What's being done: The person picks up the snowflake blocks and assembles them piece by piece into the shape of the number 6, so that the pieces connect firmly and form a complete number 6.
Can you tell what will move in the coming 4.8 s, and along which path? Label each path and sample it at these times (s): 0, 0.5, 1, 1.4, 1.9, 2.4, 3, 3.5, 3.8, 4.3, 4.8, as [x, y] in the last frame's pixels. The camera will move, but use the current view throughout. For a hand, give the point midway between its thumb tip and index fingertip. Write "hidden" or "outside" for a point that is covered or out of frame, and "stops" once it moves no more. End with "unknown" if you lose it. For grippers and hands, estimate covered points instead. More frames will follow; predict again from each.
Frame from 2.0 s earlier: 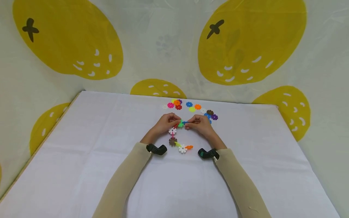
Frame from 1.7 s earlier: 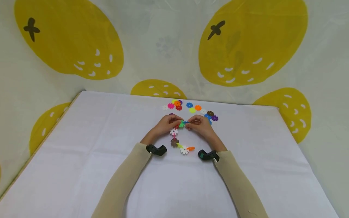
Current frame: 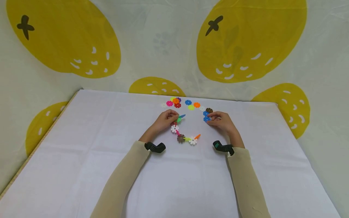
multicolored snowflake block chain: [174, 129] [175, 129] [176, 129] [176, 129] [176, 130] [176, 131] [176, 132] [175, 131] [174, 131] [174, 134] [174, 140]
blue snowflake block: [207, 119] [207, 119] [204, 121] [202, 121] [196, 120] [193, 118] [191, 119] [190, 120] [189, 121] [187, 119] [184, 122]
right hand: [212, 119] [212, 120] [211, 119] [207, 119] [201, 119] [199, 116] [197, 117] [196, 118] [194, 118] [194, 117] [191, 120]

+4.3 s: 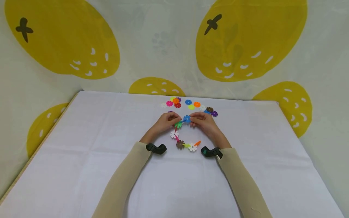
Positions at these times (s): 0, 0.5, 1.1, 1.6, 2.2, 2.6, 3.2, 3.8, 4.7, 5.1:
multicolored snowflake block chain: [174, 134] [174, 140] stops
purple snowflake block: [214, 114] [214, 114] [214, 114] [215, 114] [215, 113] [214, 113] [212, 115] [201, 117] [188, 124] [187, 124]
right hand: [194, 117] [191, 120] [197, 117] [208, 114] [217, 113] [218, 113] [217, 116] [207, 115] [194, 124] [192, 124]

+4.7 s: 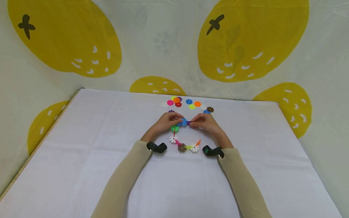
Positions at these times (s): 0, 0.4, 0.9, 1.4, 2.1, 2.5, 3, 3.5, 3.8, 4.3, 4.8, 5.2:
blue snowflake block: [207, 112] [207, 112] [207, 112] [207, 112] [207, 112] [206, 114] [203, 118] [195, 120] [193, 121] [191, 121] stops
right hand: [195, 123] [193, 124] [192, 123] [202, 118] [210, 113] [210, 114] [208, 114] [199, 117] [198, 117] [196, 118] [194, 119] [193, 119]

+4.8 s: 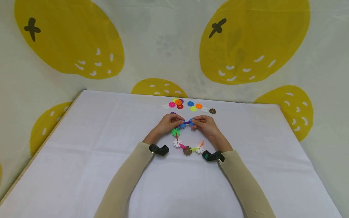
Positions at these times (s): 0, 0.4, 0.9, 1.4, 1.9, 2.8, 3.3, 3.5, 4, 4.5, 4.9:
multicolored snowflake block chain: [177, 144] [178, 146] [178, 146] [178, 146] [178, 146] [182, 144] [182, 145] [182, 145] [187, 151] stops
blue snowflake block: [182, 126] [181, 128] [181, 127] [182, 127] [183, 128] [182, 125] [182, 126] [182, 126] [179, 131] [176, 134] [175, 134]
purple snowflake block: [187, 122] [186, 125] [186, 124] [187, 124] [188, 125] [185, 121] [185, 121] [186, 122] [182, 126] [180, 128] [179, 129]
blue snowflake block: [191, 122] [190, 124] [190, 123] [191, 124] [193, 126] [190, 120] [190, 120] [190, 120] [186, 124] [184, 126] [183, 126]
brown snowflake block: [213, 111] [213, 111] [213, 111] [213, 111] [211, 111] [205, 117] [197, 121] [197, 121] [191, 124] [189, 125] [188, 125]
right hand: [196, 120] [195, 120] [203, 117] [215, 111] [216, 111] [209, 116] [202, 120] [201, 121] [197, 123] [194, 125] [193, 125]

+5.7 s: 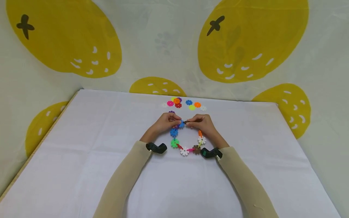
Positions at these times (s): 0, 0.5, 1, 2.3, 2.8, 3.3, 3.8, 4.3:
white snowflake block: [203, 108] [203, 108] [203, 108] hidden [204, 108] [201, 111] [198, 116] [192, 120]
right hand: [191, 122] [190, 123] [190, 123] [204, 112] [207, 107] [207, 110] [203, 113] [196, 117]

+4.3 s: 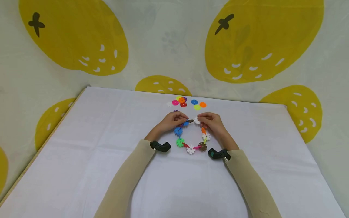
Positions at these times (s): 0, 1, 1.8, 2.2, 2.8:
blue snowflake block: [178, 131] [178, 132] [176, 137] [175, 139] [174, 140]
purple snowflake block: [181, 126] [181, 127] [177, 131] [176, 134] [176, 135]
blue snowflake block: [185, 124] [186, 124] [181, 128] [179, 130] [179, 131]
white snowflake block: [197, 120] [196, 122] [191, 122] [189, 125] [189, 126]
right hand: [202, 117] [200, 119] [196, 119] [197, 121] [200, 125]

